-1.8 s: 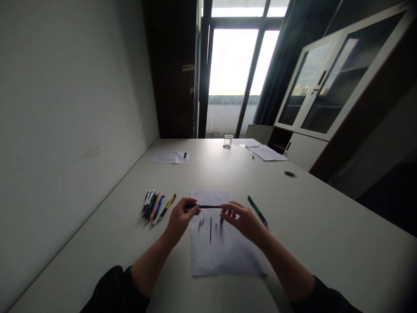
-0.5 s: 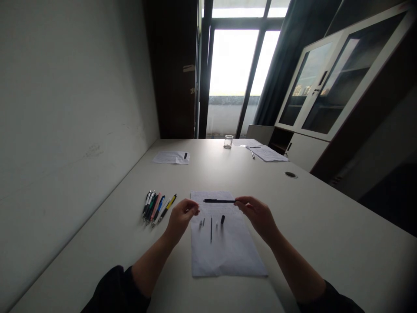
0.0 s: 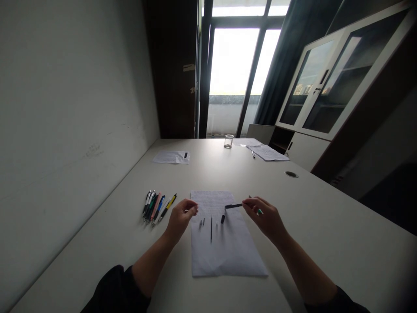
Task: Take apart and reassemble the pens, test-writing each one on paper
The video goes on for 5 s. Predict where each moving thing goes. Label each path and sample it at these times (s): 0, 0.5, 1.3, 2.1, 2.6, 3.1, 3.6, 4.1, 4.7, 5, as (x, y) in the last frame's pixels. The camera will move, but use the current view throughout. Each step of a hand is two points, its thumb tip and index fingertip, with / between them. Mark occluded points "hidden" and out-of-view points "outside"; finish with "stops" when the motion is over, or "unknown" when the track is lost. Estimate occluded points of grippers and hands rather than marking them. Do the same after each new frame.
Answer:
black pen barrel: (237, 205) (232, 217) (228, 220) (229, 220) (228, 220) (231, 215) (233, 215) (235, 208) (220, 215) (215, 223)
left hand: (197, 207)/(198, 207) (199, 211)/(198, 209) (199, 212)/(199, 210) (198, 212)/(199, 210) (198, 212)/(199, 210) (198, 212)/(199, 210) (199, 213)/(199, 211) (199, 213)/(199, 212) (205, 214)/(205, 206) (212, 227)/(214, 220)
right hand: (246, 206)/(244, 204) (242, 229)/(238, 229) (239, 241)/(235, 242) (240, 240)/(236, 242) (238, 238)/(235, 239) (239, 231)/(238, 230) (239, 229)/(234, 223) (241, 223)/(239, 218) (236, 227)/(237, 227) (234, 229)/(235, 229)

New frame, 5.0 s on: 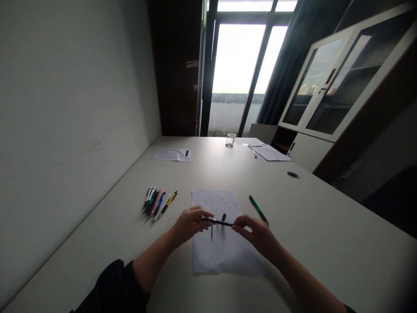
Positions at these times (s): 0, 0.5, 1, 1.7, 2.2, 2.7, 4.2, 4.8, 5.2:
black pen barrel: (216, 221) (212, 225) (213, 227) (210, 229) (210, 228) (209, 223) (209, 226) (208, 232) (206, 232)
black pen grip sleeve: (223, 217) (223, 217) (223, 217) (225, 218) (228, 218) (226, 221) (224, 227) (220, 234) (219, 234)
left hand: (212, 224)/(214, 218) (213, 229)/(217, 224) (212, 229)/(218, 226) (208, 232)/(213, 230) (207, 231)/(212, 228) (205, 225)/(209, 224) (208, 229)/(210, 228) (213, 237)/(215, 231) (212, 237)/(213, 234)
right hand: (234, 227)/(236, 227) (233, 230)/(228, 228) (231, 226)/(228, 223) (230, 223)/(226, 216) (233, 220)/(232, 219) (235, 223)/(233, 221) (231, 230)/(231, 229) (227, 236)/(227, 235) (226, 238)/(226, 236)

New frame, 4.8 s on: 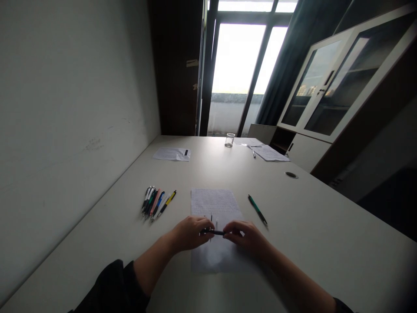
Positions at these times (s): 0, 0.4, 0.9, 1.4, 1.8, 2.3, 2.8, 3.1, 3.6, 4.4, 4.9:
small translucent pen part: (217, 223) (217, 223) (217, 223) (217, 223) (216, 222) (216, 222) (222, 221) (226, 222) (225, 223) stops
right hand: (226, 236)/(226, 234) (225, 237)/(225, 235) (228, 227)/(222, 222) (224, 232)/(216, 223) (224, 231)/(215, 221) (224, 231)/(215, 221) (226, 228)/(221, 220) (229, 225)/(225, 222) (228, 223)/(224, 224) (228, 227)/(226, 227) (228, 227)/(226, 227)

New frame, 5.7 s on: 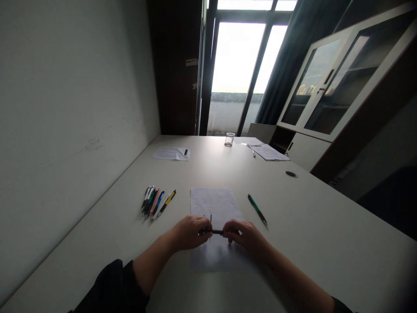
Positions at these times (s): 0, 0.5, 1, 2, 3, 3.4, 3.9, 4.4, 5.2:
black pen barrel: (205, 230) (205, 231) (205, 232) (206, 233) (206, 234) (205, 233) (196, 213) (194, 208) (194, 208)
black pen grip sleeve: (218, 232) (218, 234) (218, 235) (219, 237) (219, 238) (218, 236) (206, 209) (201, 205) (202, 205)
thin ink refill: (211, 222) (211, 222) (211, 222) (211, 222) (211, 222) (211, 222) (211, 222) (213, 221) (225, 215)
left hand: (210, 235)/(212, 233) (211, 236)/(212, 234) (211, 237)/(213, 235) (212, 238)/(213, 236) (210, 240)/(212, 237) (210, 237)/(212, 236) (199, 214)/(201, 213) (196, 210)/(197, 211) (196, 210)/(197, 210)
right hand: (224, 234)/(225, 234) (224, 236)/(225, 236) (223, 238)/(224, 237) (224, 240)/(226, 238) (224, 240)/(227, 239) (224, 240)/(227, 239) (223, 232)/(221, 232) (217, 227)/(212, 228) (225, 217)/(221, 218)

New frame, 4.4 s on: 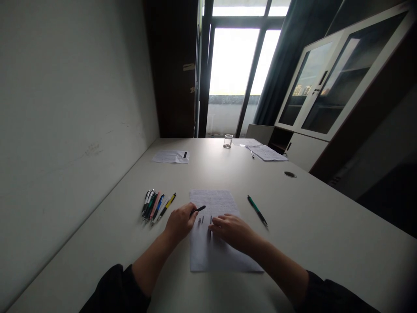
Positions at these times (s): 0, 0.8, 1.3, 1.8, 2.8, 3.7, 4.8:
black pen grip sleeve: (201, 208) (202, 208) (205, 210) (206, 210) (207, 211) (209, 214) (199, 207)
thin ink refill: (211, 223) (221, 217) (223, 204) (223, 204) (218, 208) (216, 213) (204, 204)
right hand: (217, 229)/(212, 231) (225, 219)/(221, 221) (229, 203)/(229, 203) (228, 203)/(228, 204) (222, 210)/(221, 206) (218, 212)/(217, 217) (207, 222)/(204, 222)

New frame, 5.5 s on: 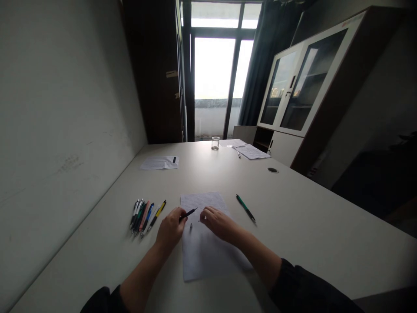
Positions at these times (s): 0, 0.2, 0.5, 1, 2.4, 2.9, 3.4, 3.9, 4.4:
black pen grip sleeve: (191, 212) (192, 212) (193, 214) (195, 215) (197, 218) (197, 217) (198, 217) (197, 215) (189, 211)
small metal pen spring: (199, 221) (204, 213) (204, 210) (203, 211) (203, 216) (203, 214) (200, 213) (197, 211) (195, 209)
right hand: (202, 220)/(201, 221) (207, 213)/(206, 214) (207, 210)/(206, 210) (208, 210)/(206, 210) (203, 216)/(203, 215) (205, 215)/(204, 215) (203, 214)/(203, 217) (203, 212)/(204, 215) (200, 219)/(198, 216)

